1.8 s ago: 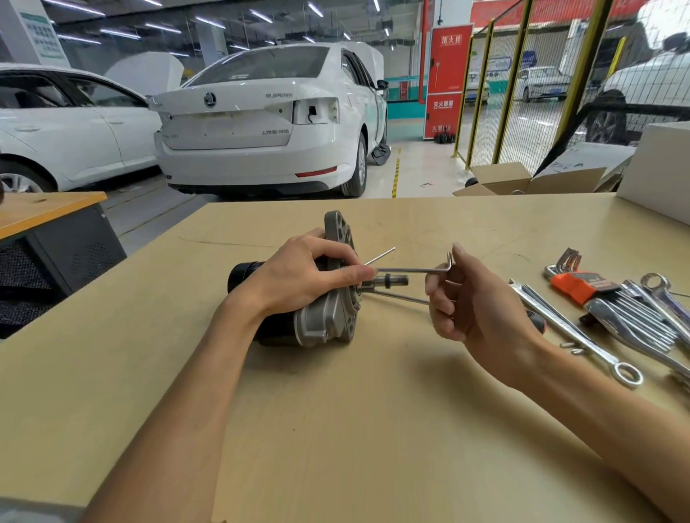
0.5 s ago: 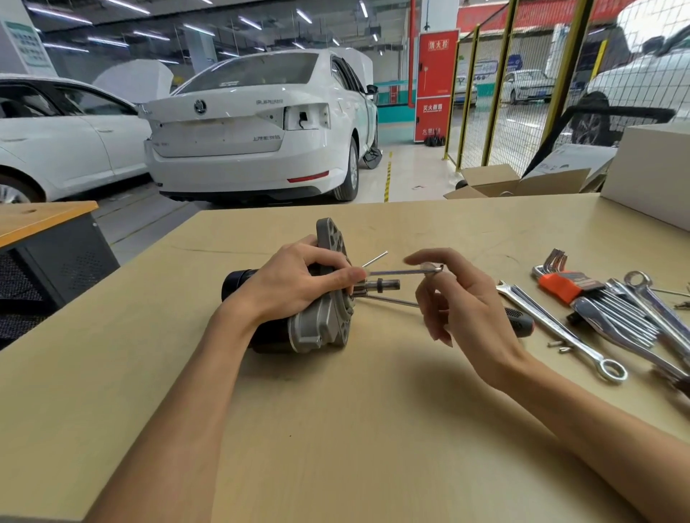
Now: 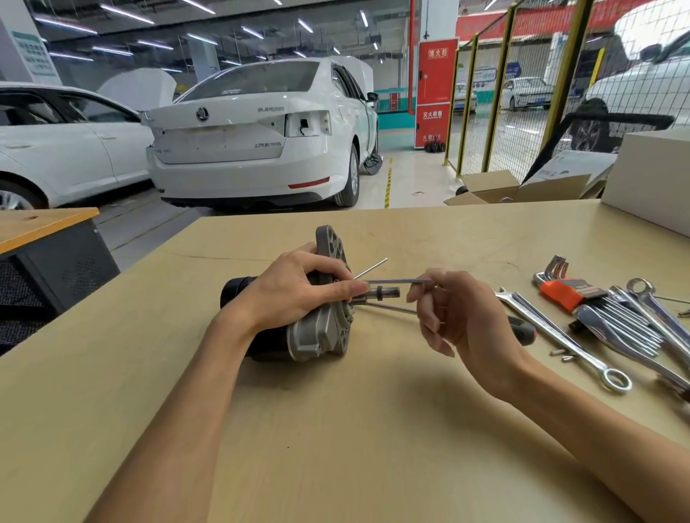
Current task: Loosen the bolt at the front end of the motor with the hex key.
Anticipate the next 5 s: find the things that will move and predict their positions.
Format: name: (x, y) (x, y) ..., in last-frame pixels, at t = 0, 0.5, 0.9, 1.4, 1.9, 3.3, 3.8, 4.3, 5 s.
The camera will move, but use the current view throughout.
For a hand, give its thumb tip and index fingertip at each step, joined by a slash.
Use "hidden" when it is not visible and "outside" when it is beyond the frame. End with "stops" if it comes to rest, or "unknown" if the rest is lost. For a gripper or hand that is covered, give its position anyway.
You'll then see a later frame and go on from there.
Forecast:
right hand: (431, 274)/(413, 305) (434, 261)/(415, 296) (430, 289)/(406, 295) (432, 265)/(418, 313) (431, 289)/(405, 304) (432, 255)/(414, 313) (429, 279)/(406, 288) (429, 290)/(410, 300) (432, 261)/(413, 303)

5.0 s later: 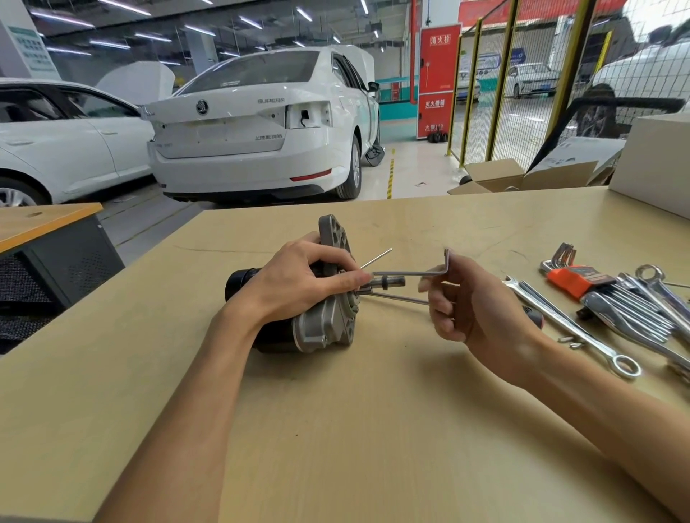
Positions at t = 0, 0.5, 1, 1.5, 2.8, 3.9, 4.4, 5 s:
right hand: (437, 250)/(419, 292) (429, 279)/(406, 280) (438, 248)/(427, 296) (436, 261)/(415, 279) (429, 272)/(406, 277) (428, 277)/(412, 293) (431, 271)/(406, 280) (431, 283)/(406, 290)

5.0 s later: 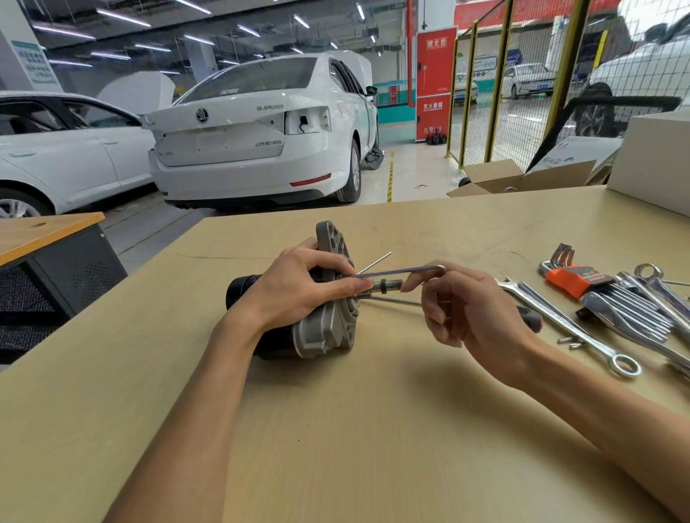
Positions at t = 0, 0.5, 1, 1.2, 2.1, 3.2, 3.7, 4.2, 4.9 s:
right hand: (429, 287)/(405, 294) (434, 247)/(416, 307) (429, 275)/(407, 282) (430, 253)/(413, 304) (431, 256)/(403, 301) (434, 245)/(410, 305) (428, 278)/(408, 294) (426, 267)/(410, 290) (429, 274)/(405, 280)

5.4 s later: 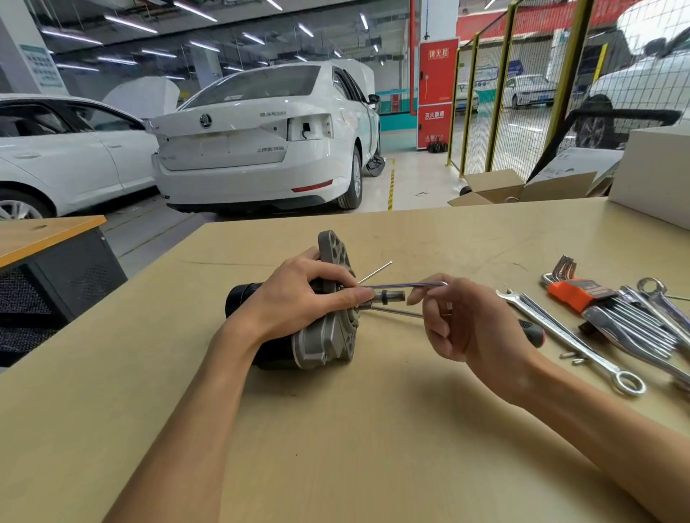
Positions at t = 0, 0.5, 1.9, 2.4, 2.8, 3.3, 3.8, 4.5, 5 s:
right hand: (429, 291)/(411, 308) (440, 260)/(422, 307) (431, 278)/(413, 293) (432, 295)/(411, 303) (440, 260)/(424, 303) (431, 288)/(413, 288) (435, 287)/(420, 301) (430, 265)/(421, 302) (435, 283)/(407, 283)

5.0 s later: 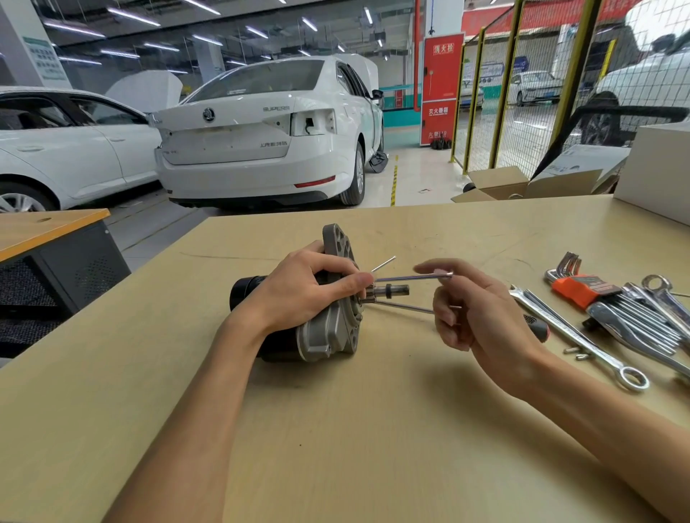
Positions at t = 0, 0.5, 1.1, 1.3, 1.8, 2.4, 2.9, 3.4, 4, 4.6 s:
right hand: (439, 277)/(411, 277) (440, 290)/(415, 293) (436, 287)/(415, 295) (435, 276)/(414, 282) (436, 288)/(411, 294) (438, 289)/(413, 295) (444, 250)/(425, 308) (432, 280)/(409, 282) (444, 277)/(426, 300) (444, 255)/(425, 303)

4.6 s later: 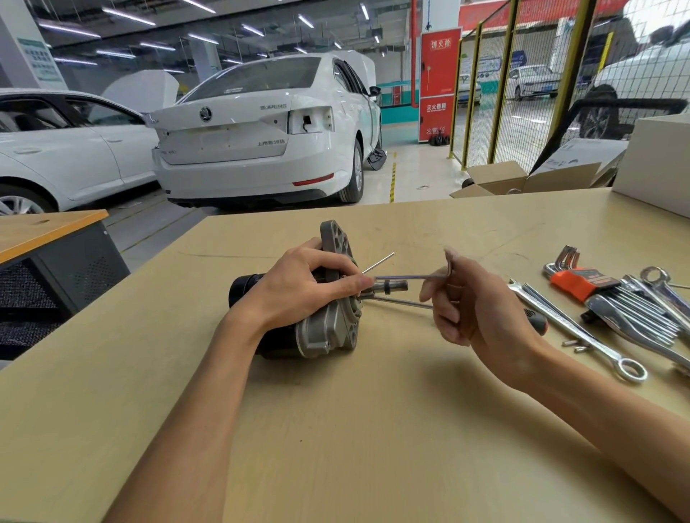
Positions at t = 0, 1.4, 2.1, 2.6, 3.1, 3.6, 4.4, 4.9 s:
right hand: (441, 251)/(423, 299) (433, 265)/(423, 309) (432, 261)/(422, 306) (433, 255)/(428, 304) (437, 288)/(412, 296) (431, 279)/(404, 284) (437, 256)/(428, 305) (431, 281)/(404, 294)

